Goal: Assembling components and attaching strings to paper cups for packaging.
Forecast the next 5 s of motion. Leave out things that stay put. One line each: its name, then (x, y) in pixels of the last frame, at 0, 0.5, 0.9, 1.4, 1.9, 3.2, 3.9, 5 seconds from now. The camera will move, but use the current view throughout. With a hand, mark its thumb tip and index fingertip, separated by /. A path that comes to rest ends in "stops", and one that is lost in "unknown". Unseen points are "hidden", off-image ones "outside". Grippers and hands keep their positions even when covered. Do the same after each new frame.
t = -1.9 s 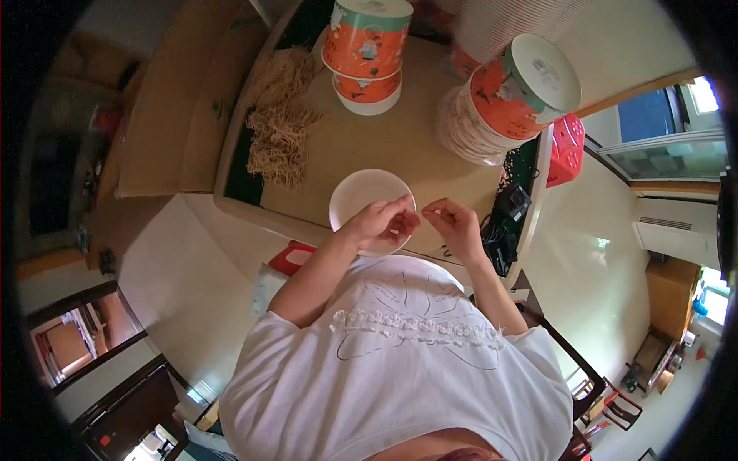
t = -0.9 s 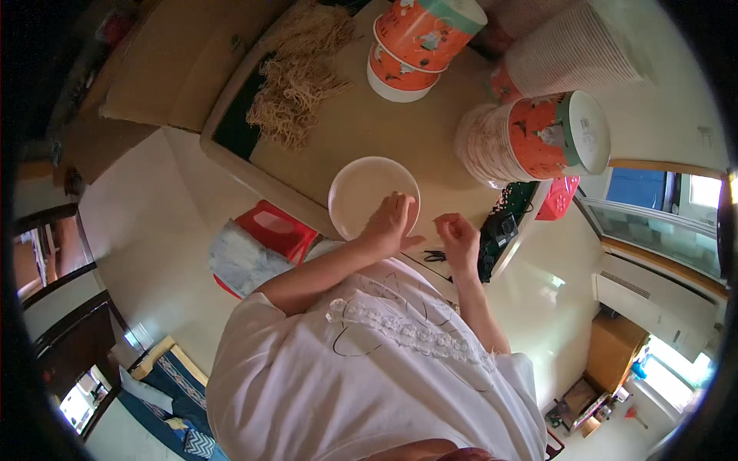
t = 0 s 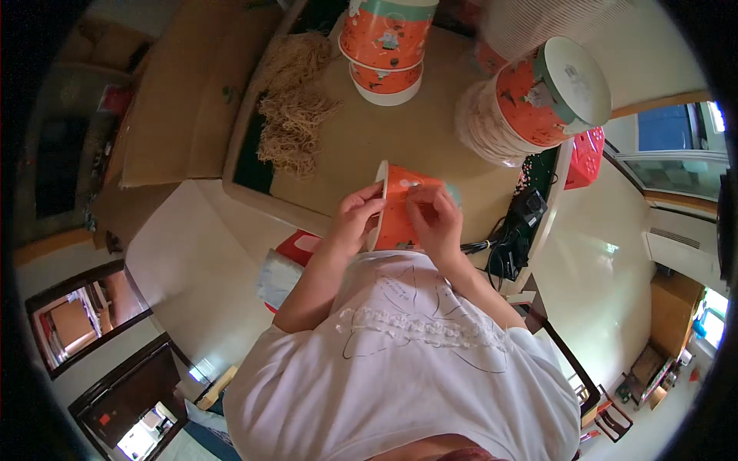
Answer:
orange and white paper cup: (409, 207) (411, 176) (406, 182) (405, 171) (455, 182) (433, 182) (408, 173) (412, 190)
piece of tan string: (409, 192) (408, 215) (421, 202) (417, 208) (474, 199) (458, 196) (447, 202) (442, 187)
left hand: (384, 202)/(394, 184) (394, 210)/(401, 197) (405, 213)/(405, 194) (409, 206)/(409, 196) (461, 204)/(463, 195) (451, 201)/(450, 190) (439, 191)/(441, 188) (446, 206)/(441, 203)
right hand: (413, 201)/(415, 197) (410, 222)/(412, 216) (424, 206)/(430, 201) (424, 215)/(427, 212) (478, 207)/(483, 205) (462, 202)/(466, 198) (450, 198)/(453, 194) (449, 182)/(447, 182)

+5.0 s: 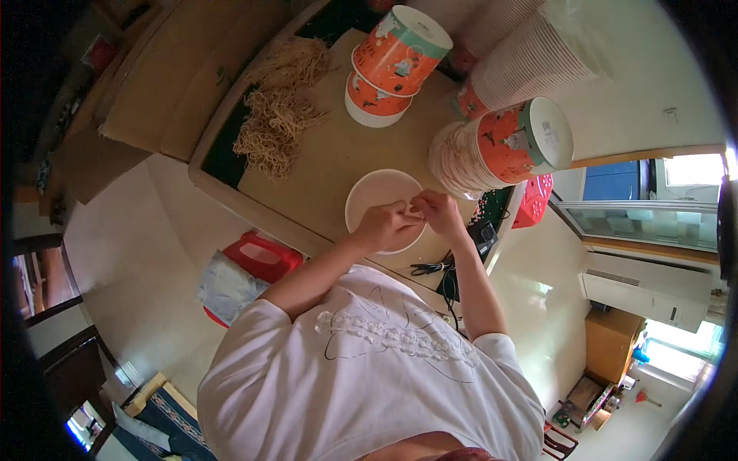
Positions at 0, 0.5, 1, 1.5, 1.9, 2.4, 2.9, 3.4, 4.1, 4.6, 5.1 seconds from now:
orange and white paper cup: (386, 207) (386, 207) (387, 208) (392, 199) (393, 192) (386, 195) (379, 195) stops
piece of tan string: (412, 207) (416, 208) (413, 204) (413, 214) (417, 212) (415, 211) (411, 212) (408, 210) (403, 210) (403, 209) (396, 209)
left hand: (413, 225)/(409, 222) (414, 225)/(412, 218) (419, 225)/(416, 205) (409, 231)/(407, 224) (416, 226)/(415, 221) (413, 225)/(409, 219) (408, 213)/(405, 214) (402, 207)/(404, 213) (400, 209)/(400, 208) (398, 211)/(399, 208) (390, 209)/(389, 207)
right hand: (418, 204)/(416, 204) (422, 204)/(420, 201) (419, 209)/(417, 206) (419, 215)/(419, 211) (424, 213)/(424, 210) (417, 213)/(419, 211) (412, 217)/(413, 215) (412, 215)/(413, 209) (408, 215)/(408, 212) stops

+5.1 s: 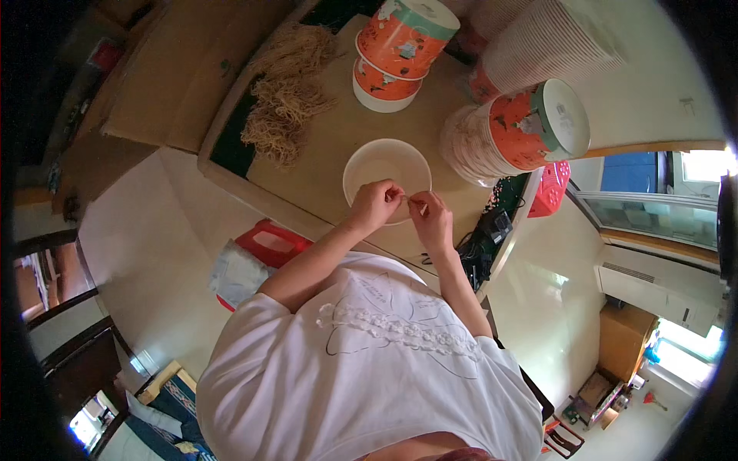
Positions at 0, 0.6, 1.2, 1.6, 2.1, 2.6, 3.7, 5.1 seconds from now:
orange and white paper cup: (386, 181) (388, 183) (388, 181) (381, 178) (369, 179) (400, 169) (431, 201) (387, 189)
piece of tan string: (406, 196) (404, 198) (409, 205) (412, 209) (394, 200) (368, 195) (393, 208) (421, 210)
left hand: (400, 196)/(399, 194) (396, 195)/(394, 193) (400, 204)/(398, 199) (407, 205)/(402, 207) (386, 190)/(384, 190) (357, 151)/(360, 151) (390, 204)/(386, 176) (350, 164)/(349, 163)
right hand: (413, 204)/(415, 200) (413, 205)/(414, 202) (420, 209)/(420, 205) (417, 215)/(419, 208) (406, 215)/(407, 210) (389, 215)/(389, 207) (401, 196)/(396, 197) (496, 232)/(492, 231)

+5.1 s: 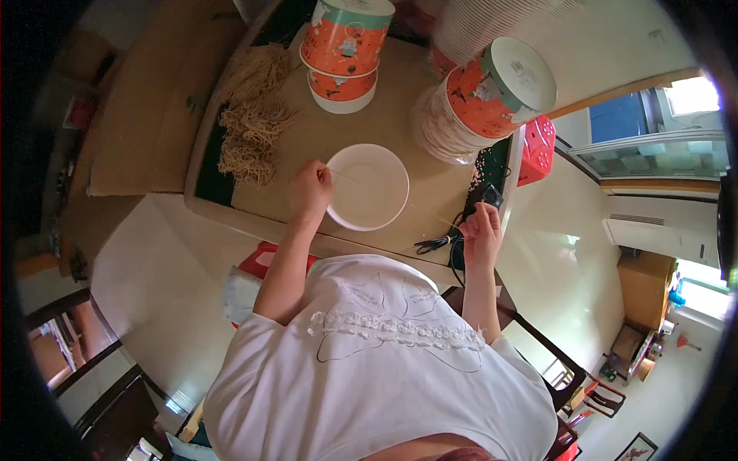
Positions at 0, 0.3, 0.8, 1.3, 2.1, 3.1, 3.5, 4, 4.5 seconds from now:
piece of tan string: (401, 202) (402, 220) (392, 210) (398, 219) (386, 209) (394, 221) (391, 200) (390, 197) (396, 196)
left hand: (324, 171)/(322, 171) (368, 184)/(362, 187) (402, 213)/(394, 224) (398, 220)/(393, 222) (380, 211)/(385, 198) (393, 209)/(391, 209) (392, 202)/(387, 197) (386, 217)/(381, 212) (387, 202)/(385, 200)
right hand: (482, 207)/(479, 207) (435, 221)/(434, 221) (408, 228)/(409, 224) (406, 226)/(407, 226) (395, 203)/(394, 201) (400, 213)/(397, 214) (401, 207)/(402, 198) (400, 195)/(402, 192) (402, 194)/(402, 194)

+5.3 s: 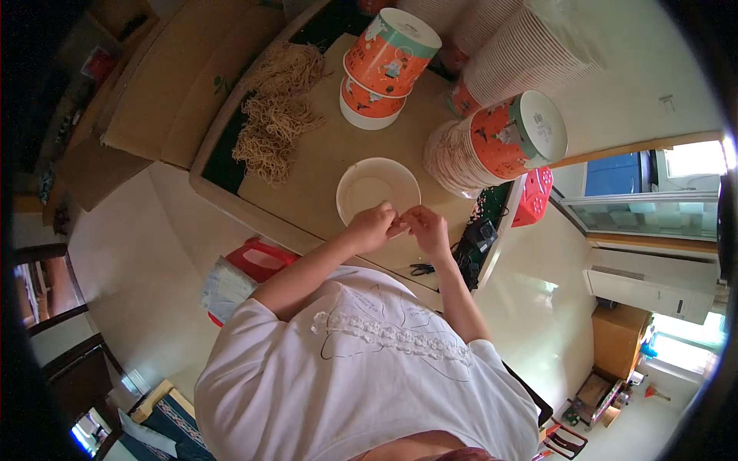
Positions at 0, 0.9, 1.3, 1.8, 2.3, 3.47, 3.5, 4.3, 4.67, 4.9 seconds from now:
orange and white paper cup: (378, 197) (378, 197) (378, 197) (378, 197) (378, 197) (372, 202) (371, 201) (363, 198) stops
piece of tan string: (399, 218) (400, 208) (398, 208) (390, 210) (391, 210) (385, 211) (385, 211) (381, 208) stops
left hand: (399, 227)/(390, 226) (397, 209)/(396, 215) (396, 208)/(395, 211) (389, 206)/(389, 209) (387, 209)/(386, 211) (384, 207)/(380, 206) (384, 207)/(380, 206) (381, 202)/(376, 206) stops
right hand: (408, 216)/(405, 216) (405, 215)/(402, 212) (405, 224)/(401, 209) (398, 214)/(395, 211) (397, 215)/(396, 211) (392, 218)/(394, 215) stops

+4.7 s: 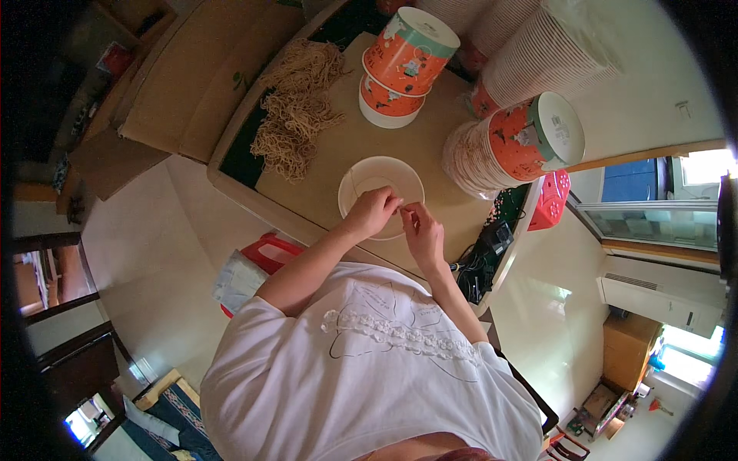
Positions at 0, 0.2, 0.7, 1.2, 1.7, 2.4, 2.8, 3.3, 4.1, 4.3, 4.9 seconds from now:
orange and white paper cup: (381, 196) (380, 196) (382, 196) (380, 195) (381, 196) (381, 196) (379, 196) (379, 200) (396, 221) (390, 222) (465, 239)
piece of tan string: (399, 206) (397, 207) (397, 205) (401, 208) (396, 205) (399, 204) (400, 202) (405, 201) (410, 217) (421, 230) (478, 235)
left hand: (400, 200)/(392, 204) (398, 199)/(390, 203) (397, 197)/(392, 198) (400, 213)/(402, 208) (393, 208)/(392, 206) (396, 198)/(389, 209) (395, 195)/(389, 203) (398, 197)/(395, 205) (400, 219)/(393, 217) (409, 247)/(401, 245) (449, 242)/(441, 243)
right hand: (406, 214)/(407, 211) (405, 214)/(407, 212) (403, 214)/(406, 211) (407, 216)/(409, 213) (404, 212)/(405, 210) (409, 209)/(408, 207) (408, 209)/(409, 207) (409, 208)/(410, 206) (419, 220)/(420, 216) (429, 218)/(432, 214) (507, 233)/(511, 227)

